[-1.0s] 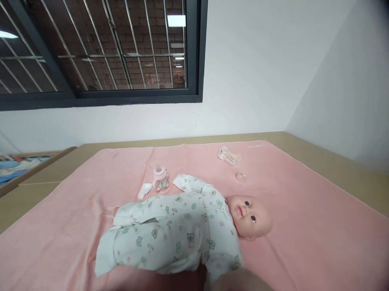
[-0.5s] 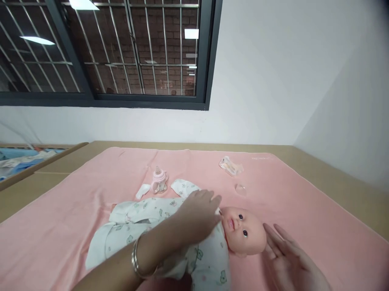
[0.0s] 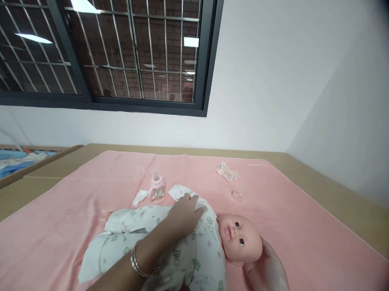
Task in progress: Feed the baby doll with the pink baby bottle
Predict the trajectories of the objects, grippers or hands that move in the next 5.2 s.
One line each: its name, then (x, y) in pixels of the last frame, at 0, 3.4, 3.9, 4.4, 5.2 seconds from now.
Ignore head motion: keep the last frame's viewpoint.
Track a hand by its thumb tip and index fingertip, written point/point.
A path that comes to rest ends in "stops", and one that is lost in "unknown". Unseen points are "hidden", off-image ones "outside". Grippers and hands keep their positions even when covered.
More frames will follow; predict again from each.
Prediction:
pink baby bottle: (157, 188) (223, 187) stops
clear bottle cap: (236, 196) hidden hidden (228, 174) (229, 178)
right hand: (253, 235)/(242, 226) (225, 185)/(226, 178) (226, 185)/(226, 178) (223, 182)/(228, 169) (223, 184)/(229, 173)

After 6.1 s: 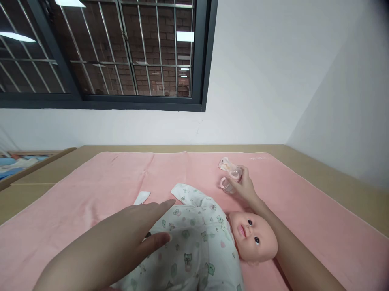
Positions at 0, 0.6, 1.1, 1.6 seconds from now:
clear bottle cap: (236, 172) (242, 166) (260, 167) (251, 190)
right hand: (228, 178)/(236, 167) (232, 170)/(243, 162) (249, 170)/(258, 165) (249, 199)/(252, 192)

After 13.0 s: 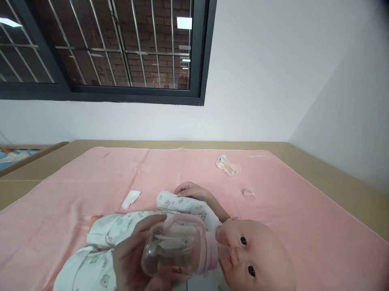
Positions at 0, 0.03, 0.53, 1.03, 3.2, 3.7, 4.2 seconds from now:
pink baby bottle: (181, 247) (181, 247) (180, 253) (179, 253) hidden hidden (180, 258)
left hand: (169, 269)/(157, 231) (168, 273)/(157, 231) (161, 271)/(153, 225) (158, 274)/(149, 226) unknown
right hand: (180, 197)/(171, 200) (179, 196)/(172, 200) (174, 188)/(173, 189) outside/(193, 266) (208, 273)/(183, 233) (178, 186)/(180, 184) (178, 184)/(180, 184)

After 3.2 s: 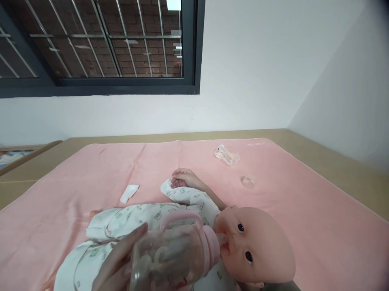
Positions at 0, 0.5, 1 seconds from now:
right hand: (207, 261)/(180, 223) (175, 178)/(177, 176) (175, 176)/(177, 176)

